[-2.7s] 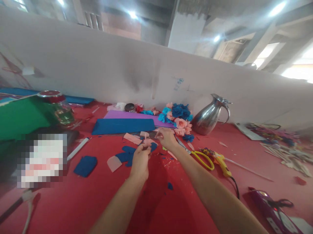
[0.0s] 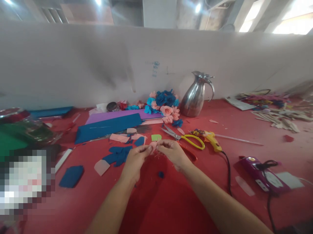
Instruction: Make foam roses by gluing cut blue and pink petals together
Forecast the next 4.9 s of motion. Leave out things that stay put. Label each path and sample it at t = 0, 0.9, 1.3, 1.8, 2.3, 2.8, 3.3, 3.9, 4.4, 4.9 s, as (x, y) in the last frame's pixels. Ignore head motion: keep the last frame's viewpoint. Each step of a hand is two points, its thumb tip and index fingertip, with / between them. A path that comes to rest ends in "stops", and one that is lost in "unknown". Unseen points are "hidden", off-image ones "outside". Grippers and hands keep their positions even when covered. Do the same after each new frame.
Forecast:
yellow hot glue gun: (210, 138) (210, 138) (210, 138) (210, 138) (211, 137) (211, 127) (201, 152) (192, 163) (187, 168) (184, 167)
pink rose bud on wire stem: (145, 143) (144, 142) (138, 142) (145, 143) (157, 154) (157, 153) hidden hidden hidden hidden
pink foam petal: (154, 146) (154, 146) (151, 148) (155, 155) (157, 178) (154, 173) (154, 172) (154, 172) (153, 174) (152, 175)
left hand: (156, 147)/(155, 148) (156, 149)/(153, 151) (154, 148)/(150, 149) (159, 151)/(154, 151) (166, 170)/(164, 169) (163, 164)/(162, 165) (161, 163)/(160, 163) (162, 165)/(161, 165) (159, 166)/(160, 168) (159, 167)/(161, 169)
right hand: (156, 147)/(156, 150) (154, 147)/(154, 151) (150, 154)/(152, 152) (160, 160)/(159, 160) (212, 144)/(214, 146) (209, 132)/(207, 135) (197, 176)/(197, 169) (186, 179)/(192, 180) (182, 178)/(187, 184) (181, 179)/(187, 186)

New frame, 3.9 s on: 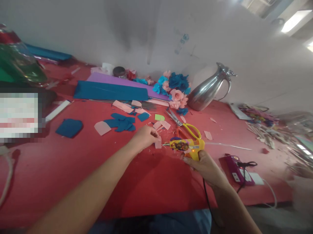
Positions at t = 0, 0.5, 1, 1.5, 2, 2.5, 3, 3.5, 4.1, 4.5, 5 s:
yellow hot glue gun: (188, 146) (182, 149) (179, 148) (183, 147) (203, 132) (205, 135) stops
pink rose bud on wire stem: hidden hidden hidden hidden hidden (152, 123) (152, 111) (159, 117) (161, 119) (162, 121) (163, 122)
pink foam petal: (158, 143) (158, 145) (158, 145) (158, 145) (157, 137) (161, 130) (166, 122) stops
left hand: (160, 141)/(159, 141) (157, 142)/(158, 143) (157, 142)/(159, 144) (157, 143)/(159, 144) (156, 134)/(156, 135) (154, 130)/(155, 131) (152, 117)/(153, 121) (161, 123)/(156, 123) (164, 124)/(158, 123) (164, 125)/(158, 123) (165, 126)/(159, 125)
right hand: (182, 156)/(185, 160) (178, 155)/(179, 161) (176, 155)/(178, 163) (179, 154)/(185, 164) (200, 130)/(203, 138) unknown

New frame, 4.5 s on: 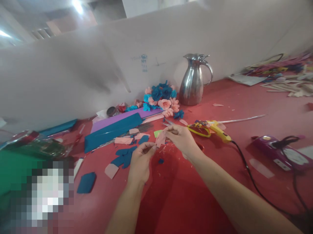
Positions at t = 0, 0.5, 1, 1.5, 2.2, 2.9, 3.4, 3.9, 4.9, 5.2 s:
pink rose bud on wire stem: (156, 142) (158, 143) (157, 143) (158, 143) (157, 143) (158, 143) (157, 144) (157, 144) (150, 137) (149, 138)
pink foam petal: (160, 139) (160, 140) (159, 140) (159, 141) (159, 140) (159, 141) (159, 142) (158, 143) (150, 136) (150, 137)
left hand: (159, 146)/(155, 145) (160, 147)/(156, 147) (161, 147)/(156, 147) (161, 147)/(157, 145) (160, 147)/(156, 147) (160, 147)/(157, 148) (154, 143)/(154, 145) (156, 147)/(154, 148) (152, 143)/(151, 143) (152, 143)/(151, 143)
right hand: (164, 132)/(164, 134) (162, 133)/(163, 136) (161, 135)/(162, 137) (161, 136)/(163, 139) (160, 143)/(160, 143) (159, 142)/(160, 146) (158, 142)/(159, 146) (157, 143)/(159, 148) (152, 150)/(152, 151) (153, 150)/(150, 154)

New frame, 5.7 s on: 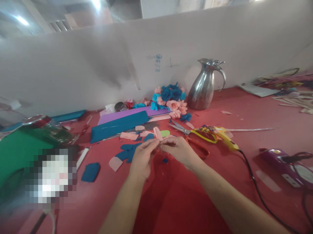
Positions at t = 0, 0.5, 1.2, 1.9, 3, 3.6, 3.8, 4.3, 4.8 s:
right hand: (161, 147)/(157, 150) (160, 147)/(158, 149) (161, 144)/(162, 143) (161, 143)/(160, 146) (161, 146)/(160, 145) (160, 147)/(163, 143) stops

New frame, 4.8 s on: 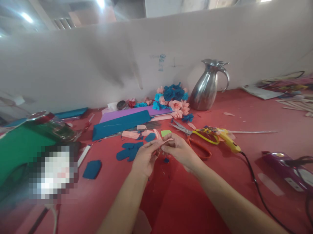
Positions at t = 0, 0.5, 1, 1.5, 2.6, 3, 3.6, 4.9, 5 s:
pink rose bud on wire stem: (157, 136) (156, 137) (154, 137) (155, 135) (147, 133) (148, 135) (145, 135) (131, 134) (132, 134)
pink foam petal: (143, 222) (143, 222) (143, 222) (143, 222) (166, 138) (160, 141) (161, 143) (151, 133) (152, 134)
left hand: (163, 142)/(160, 143) (163, 141)/(160, 143) (164, 143)/(157, 148) (162, 141)/(158, 143) (159, 137)/(156, 138) (162, 140)/(161, 141) (160, 139)/(158, 138) (149, 133)/(144, 135) (149, 133)/(143, 135)
right hand: (162, 148)/(165, 142) (161, 149)/(163, 143) (158, 151)/(162, 145) (163, 148)/(163, 145) (165, 140)/(170, 137) (162, 144)/(164, 139) (162, 141)/(162, 144) (168, 141)/(162, 139) (166, 137)/(163, 139)

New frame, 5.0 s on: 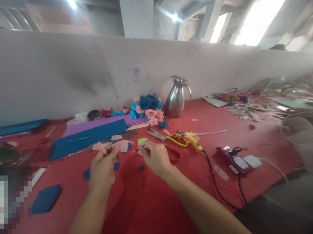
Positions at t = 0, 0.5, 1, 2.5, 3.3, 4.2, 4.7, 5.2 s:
yellow hot glue gun: (192, 139) (190, 140) (186, 132) (154, 162) (160, 152) (188, 138) stops
pink rose bud on wire stem: (103, 148) (108, 149) (127, 152) (132, 152) (131, 152) (130, 149) (124, 142) (132, 143)
pink foam petal: (123, 146) (118, 157) (126, 171) (125, 171) (125, 172) (127, 168) (137, 141) (140, 141)
left hand: (122, 145)/(117, 148) (125, 152)/(121, 152) (134, 163)/(132, 163) (131, 165)/(134, 162) (130, 167)/(133, 165) (134, 159)/(133, 158) (127, 147)/(131, 148) (135, 149)/(134, 154)
right hand: (140, 147)/(138, 150) (189, 144)/(193, 145) (183, 136)/(183, 136) (154, 171)/(158, 172) (158, 161)/(163, 162) (138, 157)/(136, 163) (146, 139)/(145, 142) (144, 139)/(145, 143)

